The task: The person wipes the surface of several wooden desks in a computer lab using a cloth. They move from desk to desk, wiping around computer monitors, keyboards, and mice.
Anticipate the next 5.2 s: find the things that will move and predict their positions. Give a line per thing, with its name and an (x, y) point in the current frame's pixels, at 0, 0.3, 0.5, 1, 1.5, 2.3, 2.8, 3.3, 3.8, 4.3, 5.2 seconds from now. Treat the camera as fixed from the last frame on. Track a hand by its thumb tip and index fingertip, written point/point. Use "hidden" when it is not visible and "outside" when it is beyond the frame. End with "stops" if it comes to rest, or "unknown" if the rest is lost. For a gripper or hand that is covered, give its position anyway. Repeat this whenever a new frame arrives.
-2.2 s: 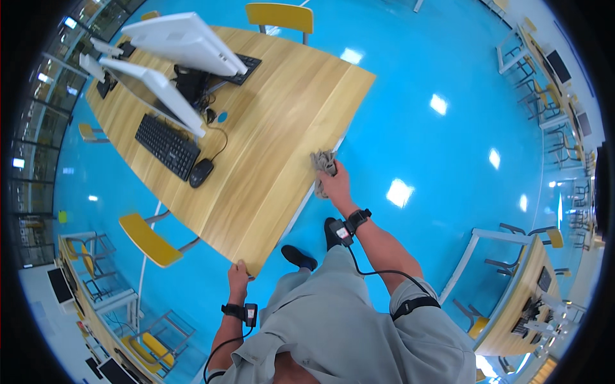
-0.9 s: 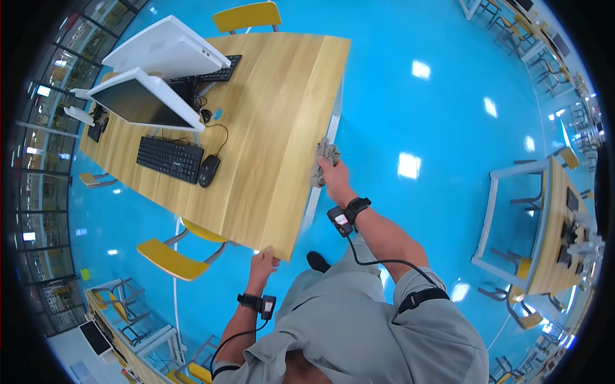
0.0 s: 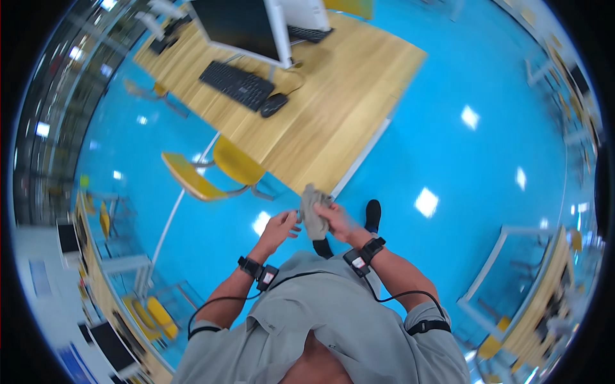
grey cleaning cloth: (313, 210) (324, 189) (325, 177) (302, 206) (262, 168) (252, 166) (297, 204) (342, 221) (369, 174) (360, 134) (347, 102)
left hand: (294, 213)/(298, 213) (327, 199)/(313, 182) (341, 184)/(321, 168) (298, 205)/(300, 202) (256, 162)/(261, 163) (252, 156)/(253, 156) (294, 198)/(296, 196) (338, 212)/(341, 212) (359, 163)/(366, 164) (366, 132)/(366, 133) (317, 157)/(306, 159)
right hand: (315, 205)/(307, 206) (329, 177)/(316, 184) (332, 174)/(322, 184) (350, 169)/(343, 151) (364, 178)/(354, 152) (365, 178)/(353, 152) (373, 174)/(356, 159) (380, 185)/(366, 171) (379, 157)/(371, 154) (361, 119)/(358, 116) (353, 108)/(348, 94)

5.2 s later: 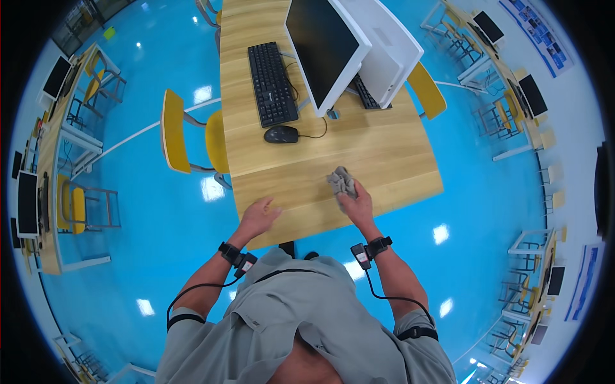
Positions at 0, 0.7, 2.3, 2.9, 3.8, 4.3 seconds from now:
grey cleaning cloth: (341, 184) (304, 192) (405, 107) (426, 163) (394, 148) (320, 177)
left hand: (280, 209)/(272, 200) (261, 216)/(255, 205) (317, 220)/(296, 197) (312, 218)/(291, 194) (327, 220)/(308, 193) (325, 221)/(305, 193)
right hand: (340, 195)/(348, 178) (308, 211)/(303, 193) (405, 111)/(408, 106) (427, 166)/(424, 159) (396, 162)/(398, 144) (331, 189)/(319, 175)

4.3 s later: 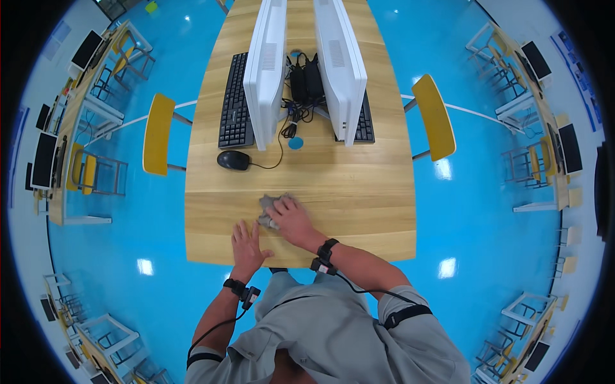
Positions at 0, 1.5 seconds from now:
grey cleaning cloth: (270, 210) (389, 161)
right hand: (280, 225)/(268, 208) (389, 177)/(394, 159)

